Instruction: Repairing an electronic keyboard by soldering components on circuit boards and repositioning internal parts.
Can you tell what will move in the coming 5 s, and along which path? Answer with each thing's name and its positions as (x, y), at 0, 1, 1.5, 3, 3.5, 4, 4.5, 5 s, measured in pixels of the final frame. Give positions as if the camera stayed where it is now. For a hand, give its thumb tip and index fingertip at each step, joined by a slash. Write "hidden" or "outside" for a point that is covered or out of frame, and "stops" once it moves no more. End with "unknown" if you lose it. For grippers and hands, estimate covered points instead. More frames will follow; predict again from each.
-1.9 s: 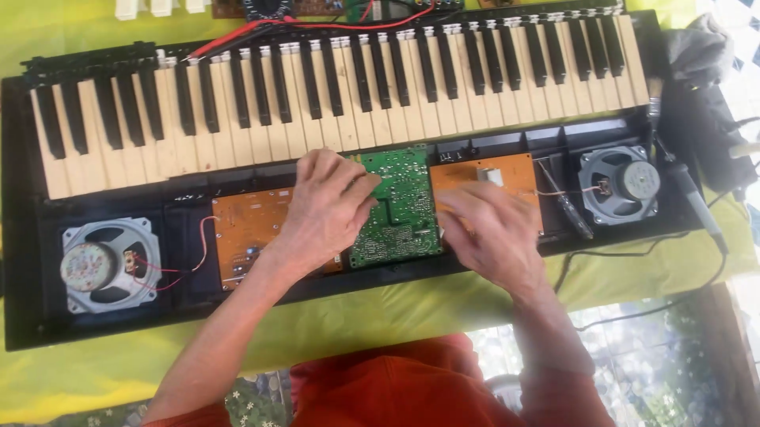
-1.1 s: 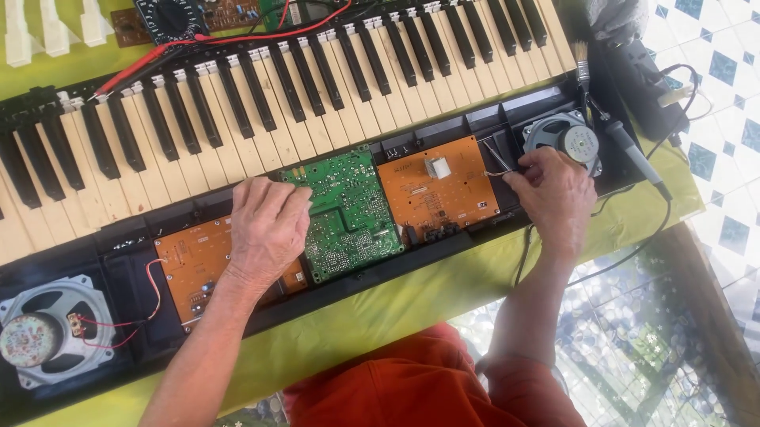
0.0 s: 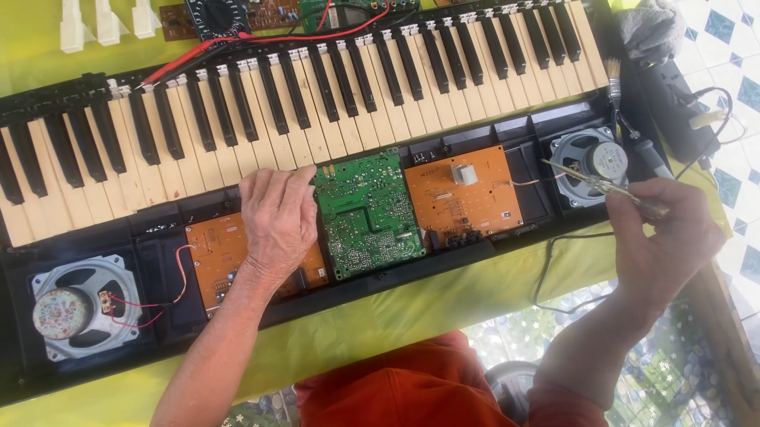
clear-handled tester screwdriver: (606, 187) (368, 158) (376, 137) (374, 119) (374, 118) (380, 118) (384, 114) (385, 109)
left hand: (310, 181)/(311, 168) (332, 196)/(326, 182) (364, 180)/(367, 165) (370, 166)/(375, 159) (371, 165)/(370, 163) (358, 165)/(361, 169) (346, 170)/(342, 171) (340, 168)/(342, 170)
right hand: (616, 189)/(642, 187) (360, 156)/(370, 153) (365, 146)/(369, 128) (361, 143)/(375, 100) (361, 143)/(371, 106) (366, 141)/(379, 94) (368, 135)/(394, 83) (372, 127)/(403, 75)

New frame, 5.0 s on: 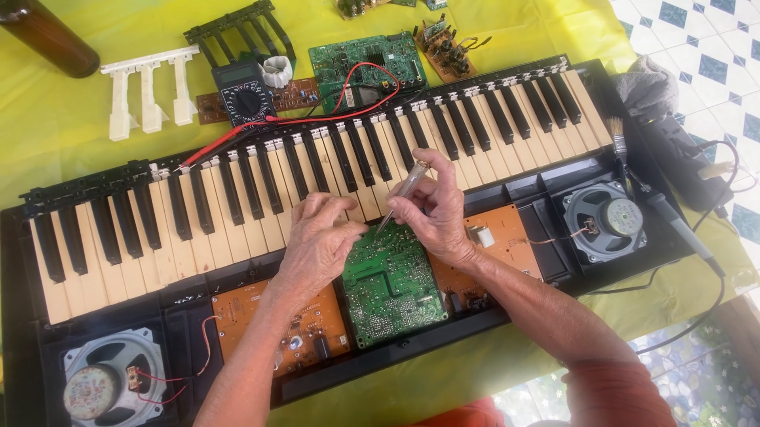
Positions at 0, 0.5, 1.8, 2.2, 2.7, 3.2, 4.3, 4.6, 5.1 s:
clear-handled tester screwdriver: (403, 195) (392, 203) (437, 212) (425, 238) (395, 256) (364, 236) (382, 203) (393, 205) (394, 222)
green and tan power circuit board: (391, 286) (390, 288) (388, 282) (386, 281) (372, 287) (327, 295) (335, 274) (364, 273) (378, 287)
left hand: (359, 236)/(361, 238) (356, 237)/(362, 236) (361, 273)/(354, 256) (373, 313)/(358, 294) (417, 333)/(375, 272) (309, 329)/(302, 291) (298, 313)/(298, 284) (328, 308)/(329, 284) (328, 312)/(339, 289)
right hand: (389, 201)/(416, 154) (378, 212)/(403, 165) (423, 218)/(437, 227) (416, 252)/(432, 256) (379, 270)/(397, 284) (366, 255)/(357, 235) (362, 233)/(354, 192) (387, 224)/(384, 204) (397, 239)/(389, 216)

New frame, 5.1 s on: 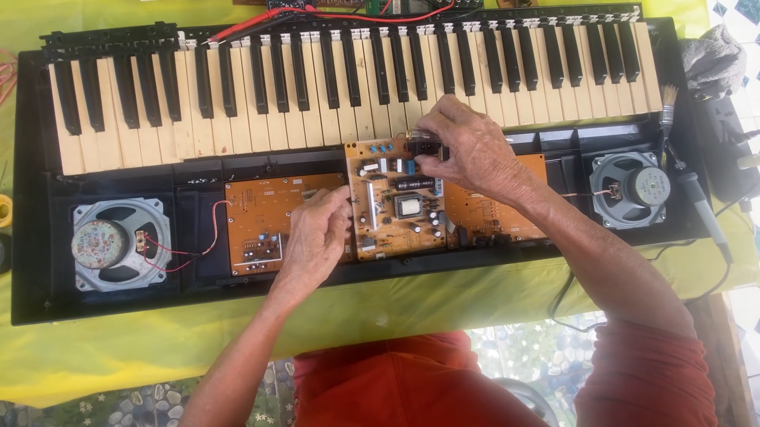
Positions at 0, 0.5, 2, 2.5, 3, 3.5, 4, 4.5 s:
clear-handled tester screwdriver: (425, 138) (419, 147) (415, 150) (407, 147) (415, 162) (412, 148) stops
green and tan power circuit board: (397, 199) (397, 200) (397, 199) (388, 201) (399, 222) (398, 206) (397, 202) (390, 200)
left hand: (341, 218)/(355, 198) (353, 218)/(362, 209) (373, 229)/(364, 221) (362, 225)/(356, 224) (365, 238)/(355, 239) (365, 222)/(356, 221) (367, 215)/(358, 215) (356, 213)/(350, 208)
right hand: (424, 156)/(422, 130) (416, 161)/(415, 140) (417, 159)/(428, 148) (412, 155)/(418, 140) (418, 177)/(422, 158) (414, 162)/(420, 143) stops

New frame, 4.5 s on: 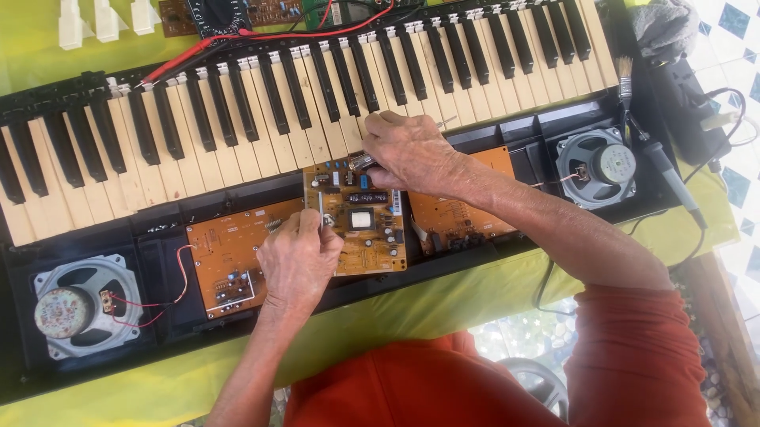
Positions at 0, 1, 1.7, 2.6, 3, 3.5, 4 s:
clear-handled tester screwdriver: (367, 160) (402, 194) (403, 195) (413, 183) (399, 194) (391, 204) (384, 219)
left hand: (323, 234)/(316, 232) (320, 238)/(312, 236) (328, 235)/(320, 237) (335, 238)/(327, 240) (341, 243)/(332, 242) (348, 279)/(339, 256) (373, 280)/(342, 233)
right hand: (372, 172)/(382, 154) (395, 203)/(410, 204) (389, 212)/(408, 218) (403, 189)/(408, 190) (392, 197)/(388, 190) (385, 208)/(379, 193) (374, 225)/(371, 207)

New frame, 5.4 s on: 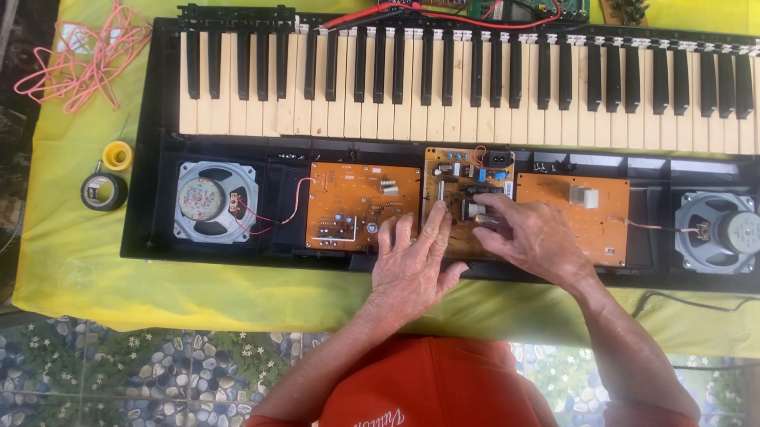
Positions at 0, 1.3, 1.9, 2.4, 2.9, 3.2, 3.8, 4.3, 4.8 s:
clear-handled tester screwdriver: (482, 211) (527, 160) (486, 156) (457, 171) (452, 188) (445, 190) (445, 197) (447, 194) (512, 156)
left hand: (462, 267)/(446, 216) (394, 239)/(386, 218) (368, 234)/(347, 209) (379, 239)/(349, 197) (370, 240)/(343, 197) (316, 239)/(309, 201) (331, 242)/(336, 217) (363, 246)/(352, 237) (354, 239)/(349, 236)
right hand: (480, 229)/(479, 206) (539, 153)/(517, 156) (501, 151)/(492, 146) (453, 172)/(449, 162) (441, 188)/(441, 180) (437, 188)/(437, 179) (440, 197)/(442, 194) (444, 194)/(445, 190) (528, 150)/(517, 149)

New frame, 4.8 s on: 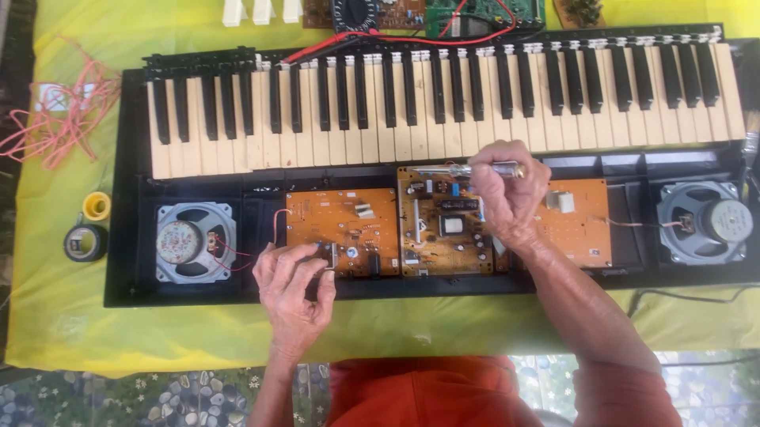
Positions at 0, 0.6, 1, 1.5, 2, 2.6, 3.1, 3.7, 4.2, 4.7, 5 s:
clear-handled tester screwdriver: (473, 171) (472, 171) (451, 163) (328, 175) (329, 168) stops
left hand: (329, 268)/(324, 264) (282, 237)/(283, 230) (277, 198)/(289, 187) (282, 199)/(288, 189) (290, 196)/(299, 191) (290, 194)/(297, 187) (292, 199)/(301, 189) (291, 198)/(299, 188) stops
right hand: (486, 164)/(477, 163) (486, 163)/(482, 162) (460, 161)/(455, 159) (331, 181)/(330, 170) (330, 168)/(328, 163) (330, 171)/(328, 163) (328, 165)/(327, 157) stops

